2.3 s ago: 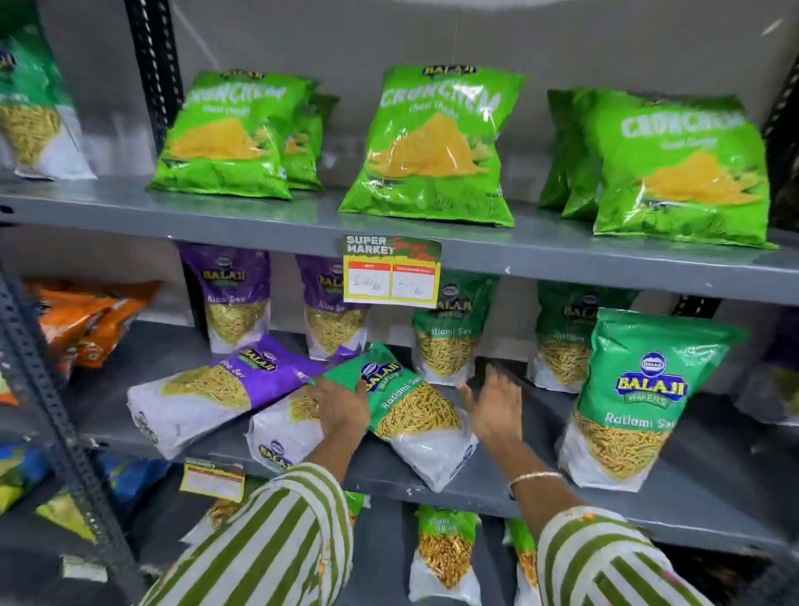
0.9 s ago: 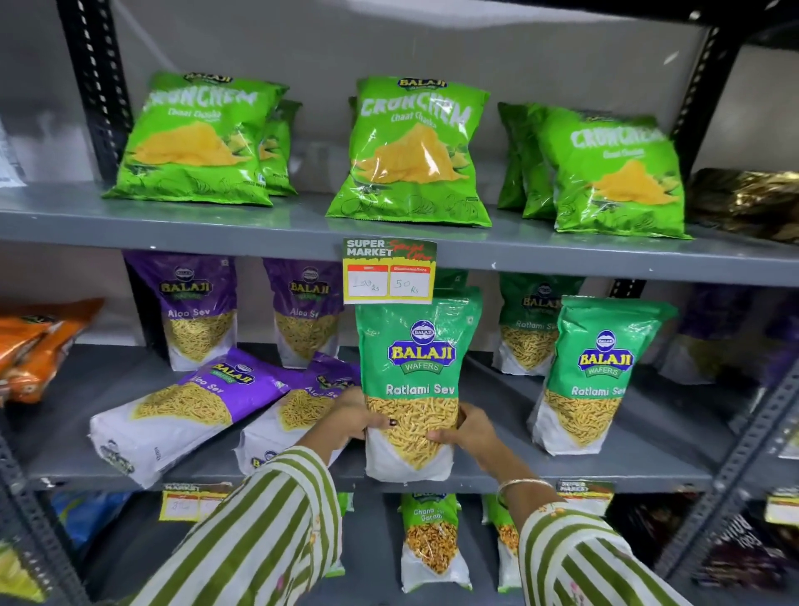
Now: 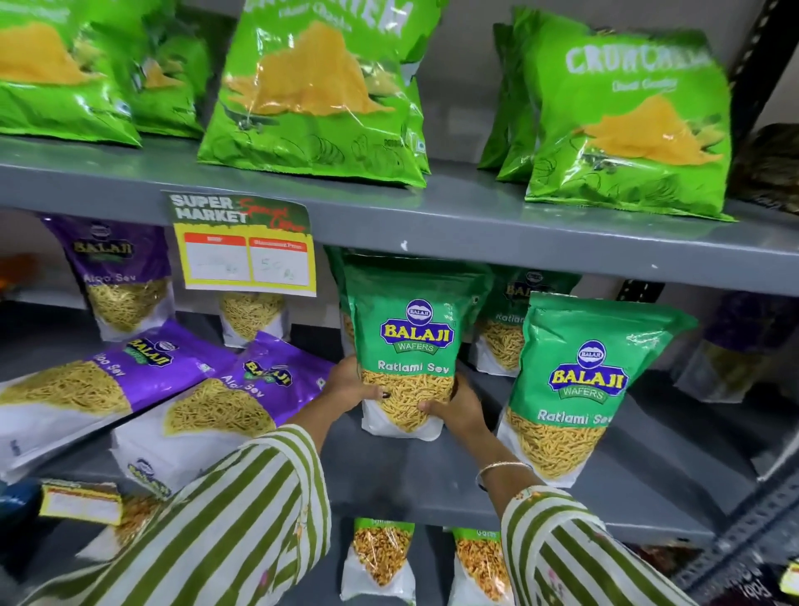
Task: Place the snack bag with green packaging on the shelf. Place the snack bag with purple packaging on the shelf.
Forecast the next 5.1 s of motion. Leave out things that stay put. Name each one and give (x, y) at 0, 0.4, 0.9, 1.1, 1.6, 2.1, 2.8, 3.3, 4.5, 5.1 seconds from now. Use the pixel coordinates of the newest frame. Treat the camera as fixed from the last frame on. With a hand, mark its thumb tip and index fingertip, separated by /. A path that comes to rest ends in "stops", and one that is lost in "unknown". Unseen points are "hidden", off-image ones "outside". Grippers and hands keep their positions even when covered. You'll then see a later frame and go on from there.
purple Aloo Sev snack bag: (225, 410) (249, 408) (216, 425) (237, 398) (237, 354) (257, 327) (248, 331) stops
purple Aloo Sev snack bag: (94, 390) (94, 390) (94, 390) (94, 390) (94, 390) (94, 390) (103, 383) (94, 391) (4, 362) (91, 320)
left hand: (380, 399)/(368, 366) (222, 380)/(200, 373) (184, 432)/(166, 444) (197, 446)/(181, 443) (204, 436)/(193, 405) (231, 394)/(219, 361) (118, 370)/(114, 351) (31, 383)/(27, 394) outside (69, 395)/(65, 369)
right hand: (418, 412)/(441, 381) (347, 435)/(365, 452) (206, 441)/(210, 458) (226, 450)/(234, 451) (234, 434)/(281, 397) (263, 396)/(301, 362) (213, 424)/(236, 430) (54, 398)/(61, 427) (9, 447)/(63, 398) (104, 385)/(138, 352)

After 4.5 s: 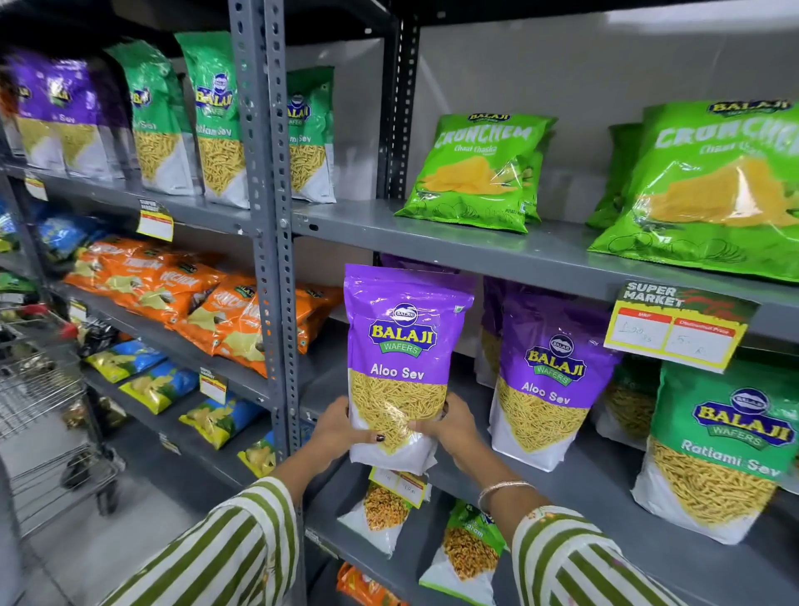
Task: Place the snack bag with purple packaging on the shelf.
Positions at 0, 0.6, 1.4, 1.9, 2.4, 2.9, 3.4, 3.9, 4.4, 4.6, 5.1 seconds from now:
purple Aloo Sev snack bag: (549, 381) (549, 381) (549, 381) (549, 381) (549, 381) (549, 381) (549, 381) (520, 383) (491, 381) stops
purple Aloo Sev snack bag: (401, 366) (420, 344) (380, 339) (376, 336) (382, 339) (373, 337) stops
left hand: (377, 440)/(361, 412) (402, 396)/(388, 375) (365, 396)/(356, 370) (364, 396)/(353, 369) (366, 398)/(352, 371) (358, 394)/(341, 370) (484, 433)/(458, 383) (491, 437)/(472, 405) (472, 437)/(450, 405) stops
right hand: (409, 426)/(425, 400) (422, 395)/(441, 375) (369, 395)/(397, 376) (367, 265)/(374, 266) (398, 327)/(443, 323) (373, 396)/(403, 381) (537, 439)/(593, 446) (510, 447)/(536, 419) (497, 315)/(525, 310) (484, 309)/(490, 295) (513, 332)/(551, 343)

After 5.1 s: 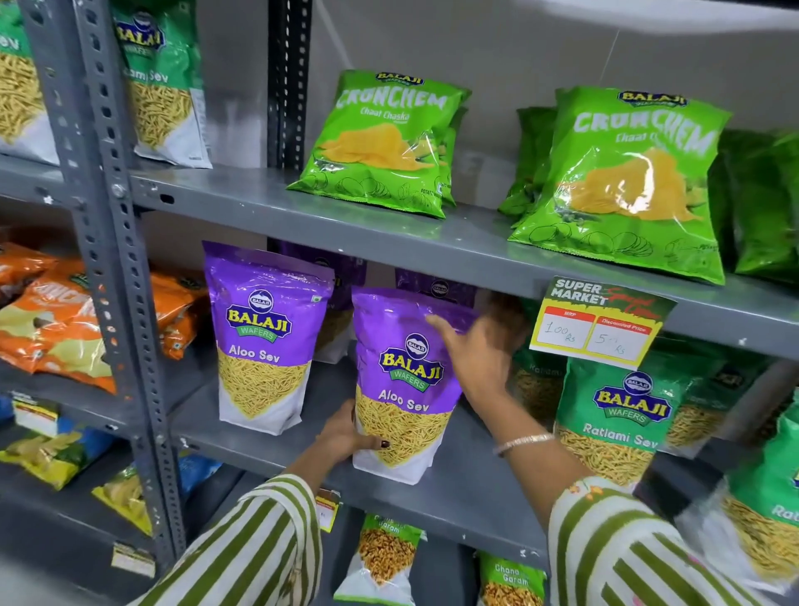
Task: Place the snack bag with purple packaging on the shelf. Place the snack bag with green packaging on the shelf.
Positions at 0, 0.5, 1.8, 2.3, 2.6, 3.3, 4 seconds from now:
green Ratlami Sev snack bag: (622, 419) (622, 419) (638, 432) (643, 452) (634, 453) (617, 444) (600, 442)
left hand: (384, 447)/(363, 409) (370, 454)/(352, 418) (567, 486)/(531, 452) (559, 501)/(525, 457) (553, 495)/(522, 454) (552, 510)/(522, 469) (527, 500)/(500, 466)
right hand: (430, 328)/(469, 338) (400, 449)/(423, 425) (591, 492)/(606, 467) (637, 394)/(696, 373) (602, 362)/(604, 336) (614, 478)/(649, 454) (565, 513)/(583, 484)

